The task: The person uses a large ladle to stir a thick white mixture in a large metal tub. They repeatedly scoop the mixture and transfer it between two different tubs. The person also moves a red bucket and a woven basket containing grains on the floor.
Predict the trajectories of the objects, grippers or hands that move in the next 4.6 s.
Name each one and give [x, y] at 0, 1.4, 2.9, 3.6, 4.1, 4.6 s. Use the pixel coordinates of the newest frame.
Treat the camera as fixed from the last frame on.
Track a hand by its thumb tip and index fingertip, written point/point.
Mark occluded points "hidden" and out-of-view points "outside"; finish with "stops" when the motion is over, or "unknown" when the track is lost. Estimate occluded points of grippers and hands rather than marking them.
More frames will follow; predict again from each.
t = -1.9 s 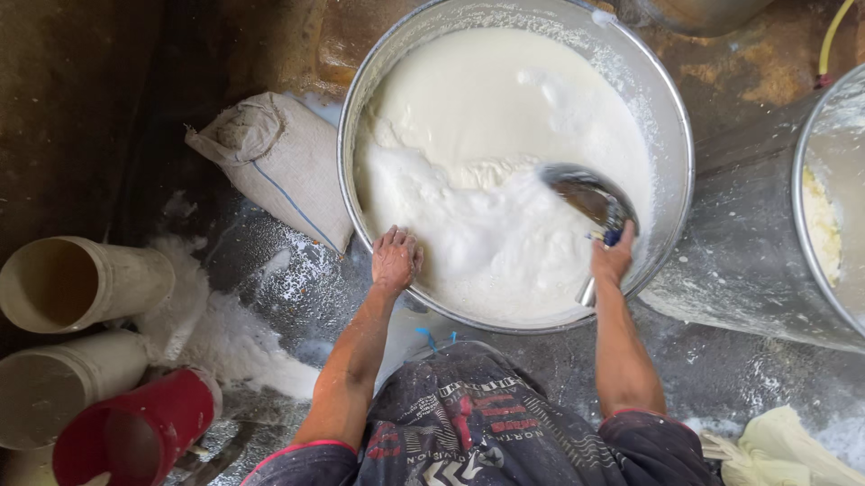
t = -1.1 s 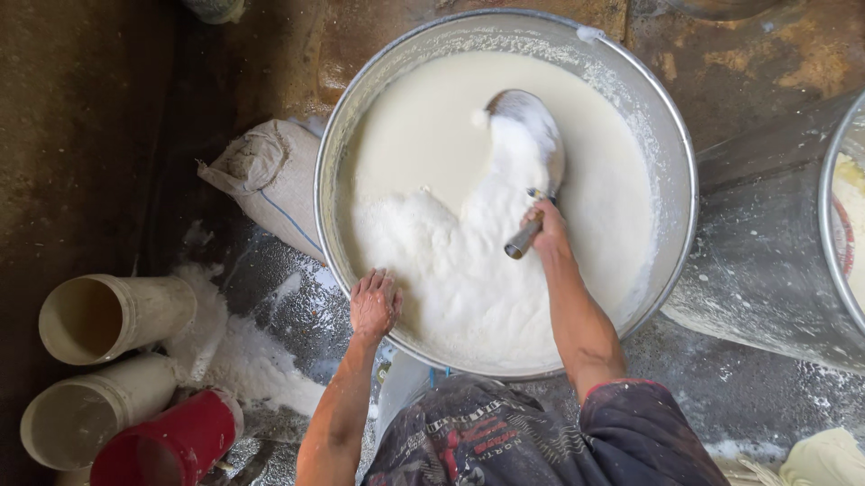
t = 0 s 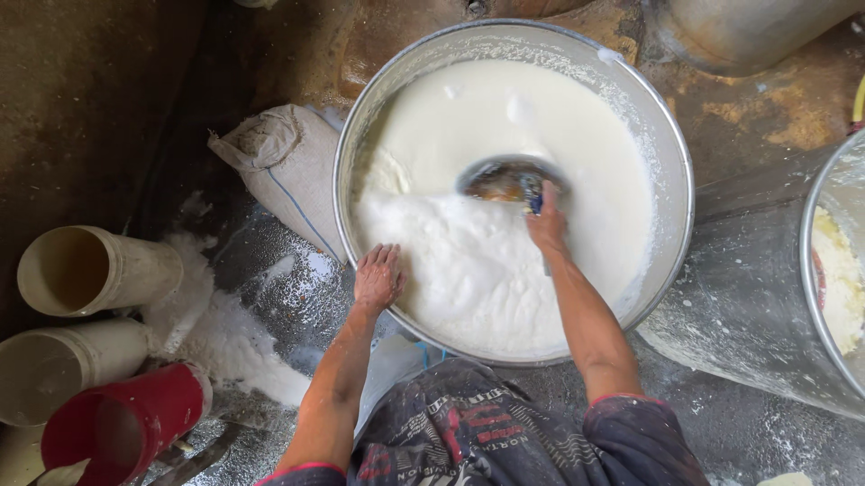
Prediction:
large metal ladle: [516, 186] [510, 123] [576, 277] [523, 153] [438, 135] [482, 192]
right hand: [530, 212]/[550, 179] [509, 163]/[511, 161] [568, 320]/[587, 311] [515, 198]/[517, 203] [450, 166]/[472, 139] [494, 227]/[515, 192]

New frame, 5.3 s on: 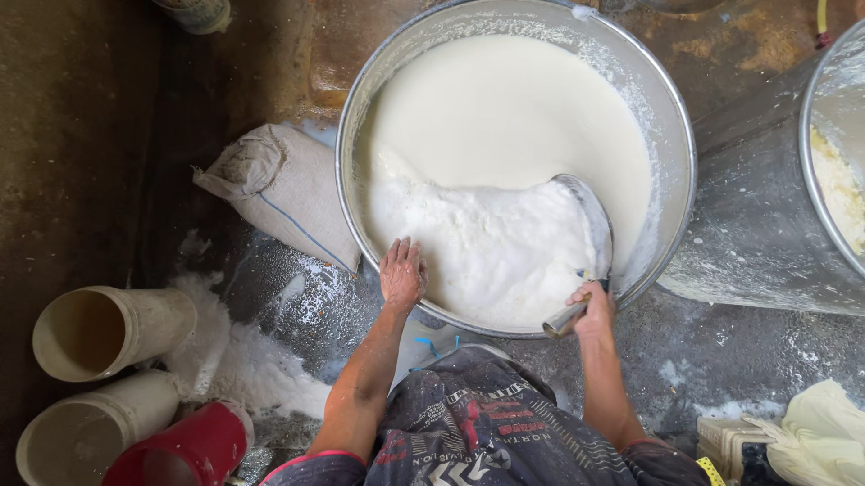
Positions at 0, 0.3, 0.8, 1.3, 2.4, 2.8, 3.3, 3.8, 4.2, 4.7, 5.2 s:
large metal ladle: [588, 235] [568, 194] [506, 98] [446, 128] [591, 230] [542, 154] [441, 87] [463, 161] [540, 180] [554, 237] [481, 280]
left hand: [420, 263]/[416, 244] [420, 262]/[416, 243] [419, 259]/[414, 238] [419, 259]/[412, 237] [418, 262]/[415, 244] [417, 262]/[413, 241] [417, 261]/[413, 240] [416, 261]/[412, 241] [416, 262]/[415, 244] [419, 265]/[422, 244] [394, 284]/[384, 256]
right hand: [583, 285]/[595, 278] [556, 242]/[560, 248] [506, 142]/[508, 144] [464, 156]/[480, 119] [588, 283]/[595, 277] [542, 204]/[545, 210] [464, 130]/[469, 122] [485, 185]/[490, 147] [553, 206]/[576, 171] [550, 261]/[589, 244] [486, 339]/[527, 312]

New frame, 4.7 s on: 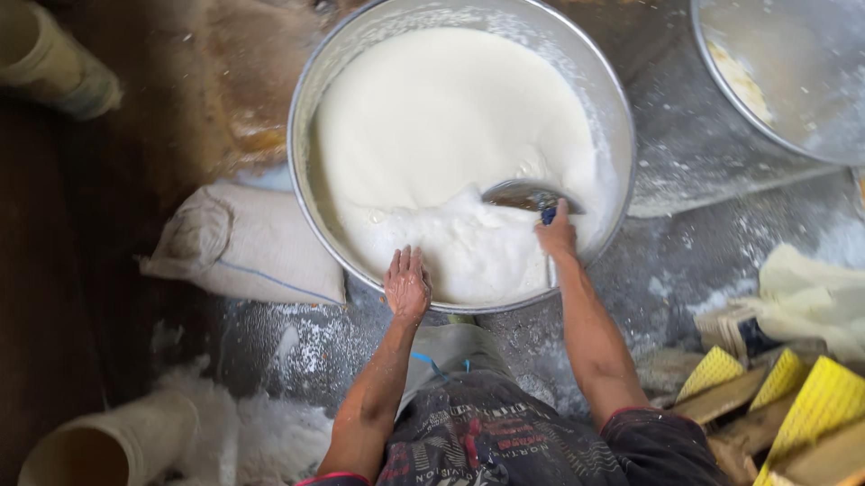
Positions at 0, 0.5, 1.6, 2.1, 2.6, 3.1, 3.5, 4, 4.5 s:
large metal ladle: [532, 201] [488, 263] outside outside outside [717, 445] [569, 275] [573, 208] outside
left hand: [421, 271]/[417, 250] [410, 297]/[391, 273] outside outside outside [493, 292]/[490, 261] [448, 268]/[433, 242] [480, 270]/[471, 256] outside
right hand: [537, 224]/[566, 197] [513, 315]/[539, 277] outside outside outside outside [574, 352]/[577, 359] [600, 282]/[607, 278] outside

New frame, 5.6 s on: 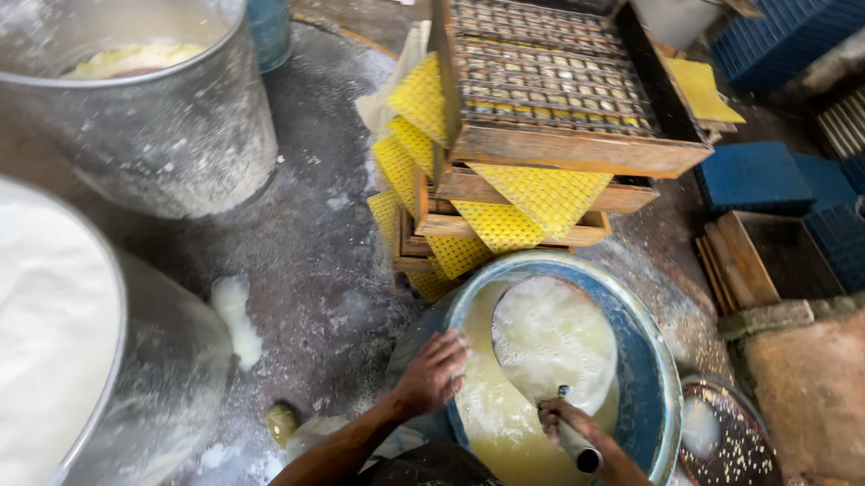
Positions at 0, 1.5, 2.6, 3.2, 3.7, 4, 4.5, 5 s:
large metal ladle: [554, 348] [10, 344] [600, 341] [550, 354] [493, 295] [325, 294] outside outside
left hand: [464, 377]/[466, 350] outside [489, 392]/[495, 369] [481, 379]/[489, 356] [210, 373]/[183, 353] outside outside outside
right hand: [538, 399]/[540, 404] [99, 358]/[105, 356] [591, 391]/[595, 401] [525, 391]/[522, 400] [488, 366]/[498, 375] [355, 357]/[370, 360] [75, 396]/[84, 396] [80, 299]/[95, 295]

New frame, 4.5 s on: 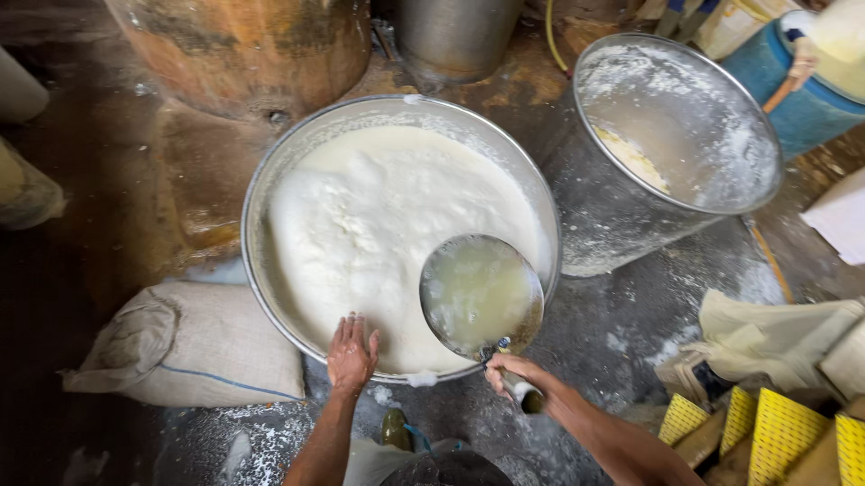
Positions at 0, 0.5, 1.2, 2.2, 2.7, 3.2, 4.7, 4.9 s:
large metal ladle: [481, 298] [498, 248] [418, 170] [369, 223] [483, 230] [493, 217] [427, 221] [468, 223]
right hand: [491, 361]/[497, 369] [520, 293]/[526, 299] [439, 194]/[442, 196] [399, 235]/[398, 203] [514, 258]/[521, 231] [511, 264]/[514, 264] [460, 239]/[457, 207] [500, 244]/[507, 213]

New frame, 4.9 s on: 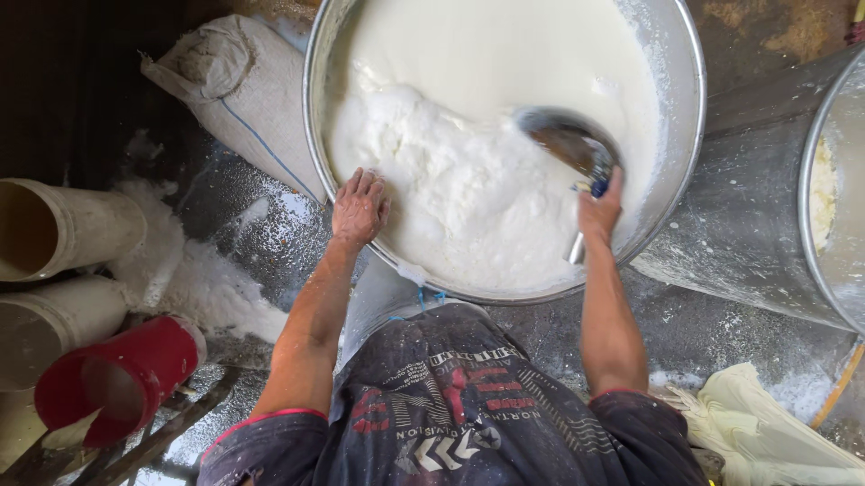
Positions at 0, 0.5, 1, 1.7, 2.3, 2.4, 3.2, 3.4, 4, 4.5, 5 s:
large metal ladle: [572, 146] [602, 172] [541, 51] [459, 69] [573, 141] [587, 158] [521, 92] [493, 51] [439, 86] [540, 137] [583, 204]
left hand: [386, 200]/[381, 179] [386, 197]/[382, 176] [387, 192]/[382, 172] [379, 186]/[375, 167] [374, 197]/[373, 172] [375, 198]/[373, 173] [375, 190]/[373, 169] [375, 190]/[372, 168] [372, 189]/[366, 166] [374, 193]/[369, 169] [377, 195]/[372, 171]
right hand: [586, 192]/[622, 163] [588, 233]/[593, 238] [546, 121]/[548, 125] [484, 99]/[497, 59] [588, 178]/[617, 149] [602, 196]/[636, 168] [530, 154]/[533, 154] [513, 113]/[516, 111] [468, 120]/[479, 73] [562, 173]/[587, 137] [583, 260]/[620, 244]

